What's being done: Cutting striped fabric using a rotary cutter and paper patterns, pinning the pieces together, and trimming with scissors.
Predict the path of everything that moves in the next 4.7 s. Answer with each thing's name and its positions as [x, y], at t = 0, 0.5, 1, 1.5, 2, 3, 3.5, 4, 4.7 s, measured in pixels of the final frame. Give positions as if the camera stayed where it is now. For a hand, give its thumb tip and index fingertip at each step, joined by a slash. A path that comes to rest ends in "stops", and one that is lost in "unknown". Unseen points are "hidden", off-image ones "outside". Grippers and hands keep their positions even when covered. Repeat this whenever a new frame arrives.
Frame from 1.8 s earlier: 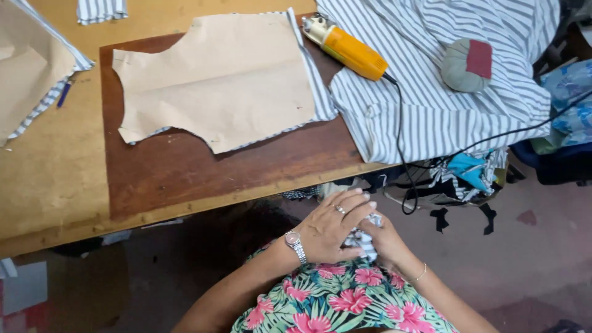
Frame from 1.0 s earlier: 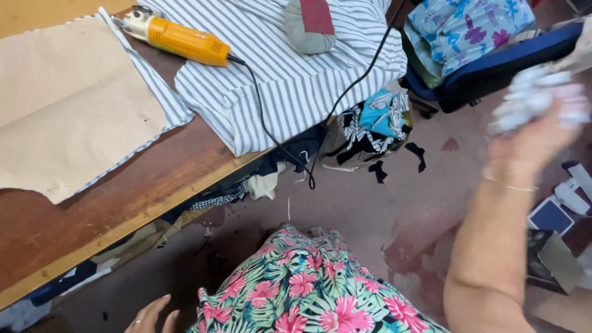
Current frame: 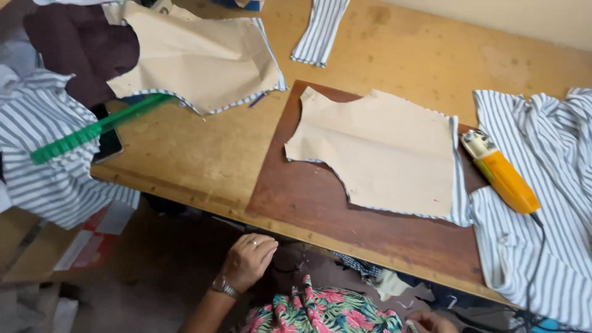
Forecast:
left hand: [275, 247]/[276, 246] [290, 156]/[297, 156] [285, 145]/[284, 148] [285, 145]/[282, 149] [306, 100]/[302, 104] [366, 97]/[364, 101] [364, 91]/[364, 92] [432, 124]/[431, 126] [421, 133]/[420, 136]
right hand: [409, 320]/[406, 320] [345, 246]/[347, 242] [333, 186]/[334, 181] [314, 173]/[311, 165] [310, 169]/[312, 162] [358, 136]/[364, 122] [359, 136]/[366, 123] [429, 150]/[440, 139] [450, 155]/[458, 140]

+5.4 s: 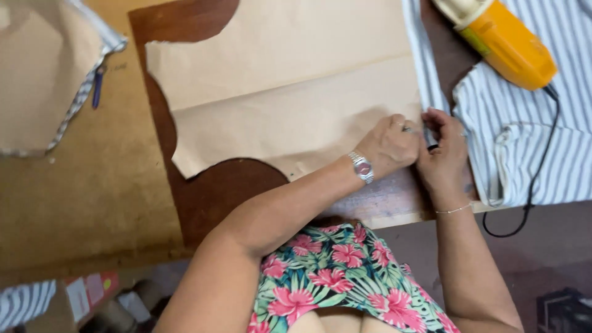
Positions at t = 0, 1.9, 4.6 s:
left hand: [413, 136]/[413, 138] [65, 187]/[65, 179] [135, 239]/[130, 232]
right hand: [419, 130]/[430, 110] [419, 103]/[434, 104] [318, 150]/[315, 130]

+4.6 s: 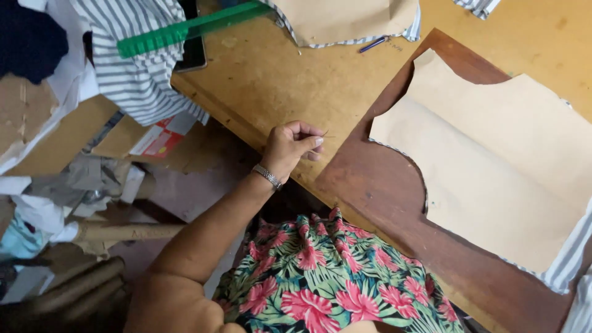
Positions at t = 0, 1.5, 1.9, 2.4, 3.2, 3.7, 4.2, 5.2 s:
paper pattern with shallow neckline: [495, 166] [495, 166] [495, 166] [495, 166] [495, 166] [495, 166] [484, 161] outside
grey pincushion: hidden [282, 75] [282, 80] [280, 78] [282, 89] [237, 50] stops
left hand: [321, 139]/[321, 132] [283, 98]/[290, 95] [271, 80]/[271, 87] [267, 86]/[278, 70] [277, 122]/[267, 52] [293, 111]/[302, 103] [399, 111]/[405, 112] [386, 151]/[386, 147]
right hand: [587, 198]/[574, 185] [299, 138]/[306, 129] [321, 148]/[328, 140] [433, 216]/[429, 216] [279, 73]/[283, 75] [432, 215]/[456, 209] [415, 221]/[455, 197] unknown

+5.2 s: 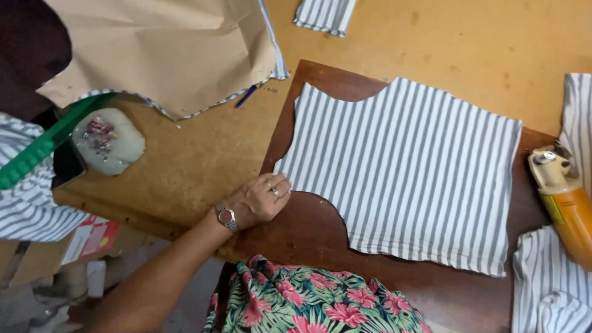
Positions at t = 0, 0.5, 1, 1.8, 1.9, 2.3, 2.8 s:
paper pattern with shallow neckline: [503, 184] [575, 197] [575, 197] [575, 197] [575, 197] [575, 197] hidden
cut striped fabric bodice piece: [407, 171] [411, 174] [414, 169] [414, 170] [413, 169] [412, 167] [401, 184]
left hand: [293, 196]/[292, 190] [288, 180]/[285, 184] [324, 104]/[323, 105] [381, 177]/[362, 185] [391, 198]/[369, 193] [377, 219]/[374, 214] [338, 258]/[353, 251]

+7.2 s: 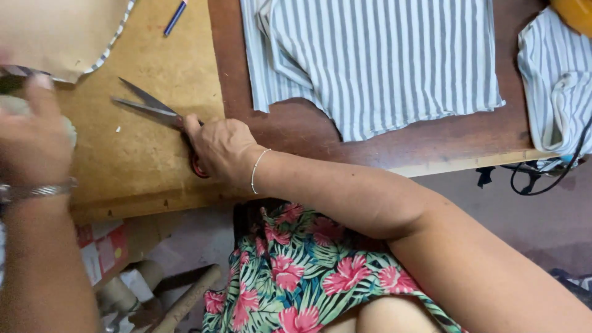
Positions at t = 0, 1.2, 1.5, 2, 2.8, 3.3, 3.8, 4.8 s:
deep-neck paper pattern pinned to striped fabric: [60, 32] [60, 32] [60, 32] [60, 32] [60, 32] outside outside [325, 55]
scissors with red and black handles: [176, 120] [428, 144] [409, 140] [395, 172] [122, 99] [123, 115] [124, 131] [124, 131]
left hand: [38, 78]/[12, 92] [363, 115]/[379, 88] [365, 120]/[381, 89] [340, 93]/[351, 78] [141, 118]/[119, 104] [133, 4]/outside outside [318, 138]/[321, 104]
right hand: [202, 152]/[198, 125] [456, 163]/[447, 129] [437, 155]/[424, 120] [423, 190]/[415, 158] [351, 134]/[344, 113] [338, 124]/[330, 110] [335, 96]/[321, 86] [420, 131]/[429, 127]

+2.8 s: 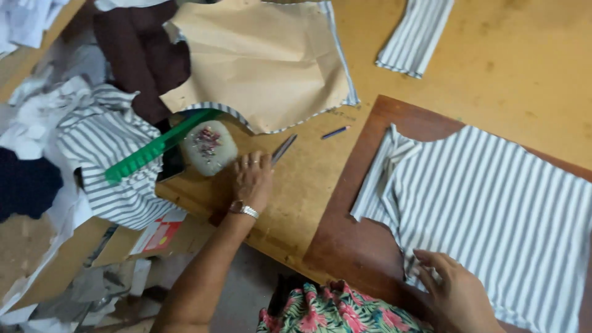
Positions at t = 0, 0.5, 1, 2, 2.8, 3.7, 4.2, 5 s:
deep-neck paper pattern pinned to striped fabric: [264, 63] [262, 62] [244, 61] [414, 201] [409, 202] stops
scissors with red and black handles: [276, 157] [269, 166] [262, 175] stops
left hand: [272, 171]/[268, 157] [314, 112]/[321, 97] [316, 44]/[321, 39] [385, 259]/[401, 236] [382, 229]/[387, 210] [431, 274]/[440, 260] stops
right hand: [415, 274]/[417, 254] [407, 259]/[404, 244] [421, 241]/[412, 226] [477, 310]/[487, 312] [559, 233]/[558, 229] [507, 290]/[514, 294] [511, 297]/[517, 295] [513, 295]/[516, 300]

